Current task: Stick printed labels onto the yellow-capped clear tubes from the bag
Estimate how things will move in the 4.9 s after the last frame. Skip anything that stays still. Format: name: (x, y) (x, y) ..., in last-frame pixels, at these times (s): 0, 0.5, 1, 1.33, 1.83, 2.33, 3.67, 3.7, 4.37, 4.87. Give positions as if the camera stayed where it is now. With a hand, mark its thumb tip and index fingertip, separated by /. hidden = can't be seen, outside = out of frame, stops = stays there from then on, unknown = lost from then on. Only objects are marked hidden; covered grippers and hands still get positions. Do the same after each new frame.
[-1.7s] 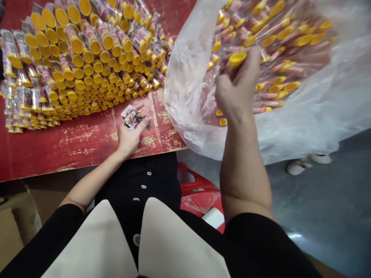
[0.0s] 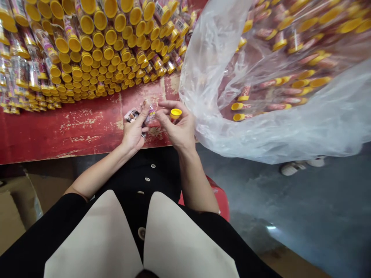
bunch of printed labels: (134, 117) (137, 122) (138, 126) (137, 126) (136, 126) (128, 131) outside outside (154, 118) (149, 113)
yellow-capped clear tube: (176, 115) (179, 118) (173, 120) (173, 128) (158, 123) (145, 123) hidden hidden hidden hidden
left hand: (155, 103)/(146, 111) (148, 98)/(145, 112) (146, 107)/(149, 110) (145, 105)/(148, 112) (155, 115)/(150, 117) (148, 124)/(136, 111) outside outside (162, 99)/(162, 109) (162, 99)/(153, 112)
right hand: (156, 112)/(159, 109) (183, 119)/(182, 105) (177, 129)/(185, 119) (181, 134)/(188, 123) (165, 139)/(168, 122) (152, 131)/(150, 124) (242, 95)/(237, 85) (252, 86)/(244, 80) (207, 77)/(203, 77) (186, 106)/(189, 94)

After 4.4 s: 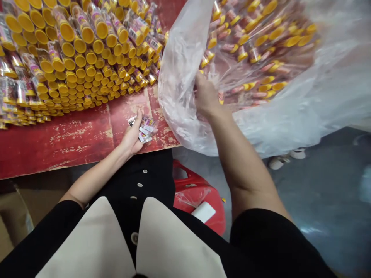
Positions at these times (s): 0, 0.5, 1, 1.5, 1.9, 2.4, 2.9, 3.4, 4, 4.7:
bunch of printed labels: (141, 127) (135, 124) (134, 119) (124, 122) (124, 124) (126, 128) (126, 135) (123, 136) outside (119, 122)
yellow-capped clear tube: hidden (199, 94) (199, 93) (169, 128) (171, 132) (162, 133) (145, 136) (139, 133) (4, 91) hidden
left hand: (146, 110)/(147, 119) (145, 111)/(139, 122) (152, 110)/(144, 116) (140, 109)/(135, 119) (138, 115)/(136, 124) (141, 122)/(140, 126) (142, 131)/(138, 119) (141, 131)/(138, 119) (20, 92)/(1, 85) (127, 115)/(131, 109)
right hand: (185, 88)/(182, 88) (165, 117)/(167, 106) (194, 93)/(195, 87) (169, 137)/(170, 125) (173, 142)/(173, 126) (169, 144)/(171, 129) (158, 145)/(155, 135) (152, 141)/(153, 136) (137, 145)/(137, 138) unknown

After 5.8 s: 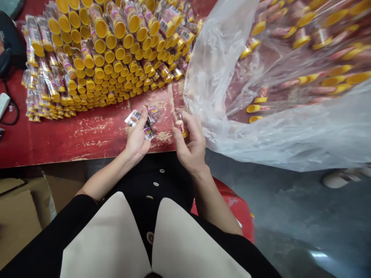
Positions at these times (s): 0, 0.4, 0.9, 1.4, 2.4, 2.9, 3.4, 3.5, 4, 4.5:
bunch of printed labels: (138, 121) (137, 121) (138, 121) (143, 129) (124, 121) (116, 118) (130, 116) (138, 116) (129, 122) (132, 122)
yellow-capped clear tube: (181, 124) (173, 132) (171, 127) (165, 125) hidden hidden hidden hidden hidden hidden
yellow-capped clear tube: hidden hidden hidden hidden hidden hidden (253, 90) (186, 116) (175, 121) (174, 125)
left hand: (149, 104)/(152, 108) (156, 109)/(152, 113) (159, 112)/(153, 111) (171, 130)/(160, 122) (22, 66)/(26, 63) (122, 106)/(127, 100) (139, 100)/(140, 104) (150, 102)/(148, 105) (149, 109)/(140, 115) (149, 106)/(144, 120)
right hand: (173, 130)/(175, 113) (171, 138)/(175, 124) (178, 138)/(183, 123) (175, 135)/(175, 124) (175, 132)/(178, 121) (214, 59)/(224, 54) (254, 69)/(240, 69) (178, 108)/(178, 106) (156, 116)/(168, 118) unknown

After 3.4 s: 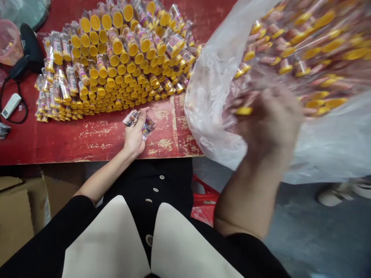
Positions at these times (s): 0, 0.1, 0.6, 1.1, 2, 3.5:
bunch of printed labels: (136, 121) (144, 121) (136, 126) (138, 126) (140, 128) (151, 137)
yellow-capped clear tube: (247, 105) (188, 124) (178, 128) (176, 132) (173, 138) (167, 132)
left hand: (146, 107)/(146, 110) (156, 109)/(153, 112) (155, 115)/(146, 121) (154, 113)/(149, 125) (152, 111)/(152, 121) (172, 136)/(165, 137)
right hand: (248, 87)/(236, 87) (181, 117)/(180, 114) (161, 122)/(171, 125) unknown

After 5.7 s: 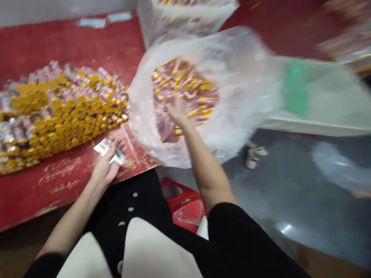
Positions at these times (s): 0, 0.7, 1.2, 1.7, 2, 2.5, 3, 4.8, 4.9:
bunch of printed labels: (109, 151) (105, 160) (103, 159) (97, 159) (100, 158) (107, 165) (105, 168) (108, 151) (112, 151)
yellow-capped clear tube: hidden (138, 156) (139, 158) (133, 157) (129, 164) (123, 159) (121, 161) hidden hidden
yellow-capped clear tube: hidden hidden hidden hidden hidden hidden hidden (165, 129) (140, 149)
left hand: (117, 145)/(116, 136) (116, 151)/(114, 153) (116, 152)/(114, 155) (109, 147)/(108, 157) (113, 149)/(111, 158) (124, 162)/(120, 166) (124, 165)/(121, 160) (112, 142)/(117, 144) (116, 143)/(121, 144)
right hand: (162, 104)/(159, 106) (123, 153)/(127, 158) (120, 156)/(123, 157) (129, 162)/(126, 153) (131, 169)/(128, 159) (134, 166)/(129, 156) (133, 168)/(130, 161) (153, 126)/(152, 129) (129, 149)/(134, 147)

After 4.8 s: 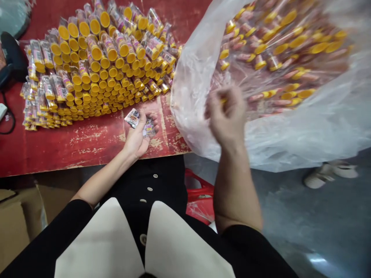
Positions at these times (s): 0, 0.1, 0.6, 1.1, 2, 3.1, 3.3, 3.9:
bunch of printed labels: (138, 121) (142, 122) (137, 131) (128, 129) (134, 133) (104, 128) (43, 98) (139, 122)
yellow-capped clear tube: (223, 103) (178, 124) (169, 130) (173, 132) (156, 132) (121, 121) (69, 92) hidden
left hand: (144, 111)/(150, 114) (149, 113)/(155, 115) (151, 123)/(145, 127) (144, 118)/(140, 121) (151, 128)/(146, 133) (117, 118)/(117, 124) (51, 87)/(62, 95) (146, 107)/(155, 111)
right hand: (205, 96)/(200, 100) (164, 122)/(170, 122) (155, 129)/(157, 130) (172, 130)/(174, 116) (164, 144)/(164, 130) (155, 142)/(160, 128) (154, 143)/(158, 131) (149, 125)/(149, 128)

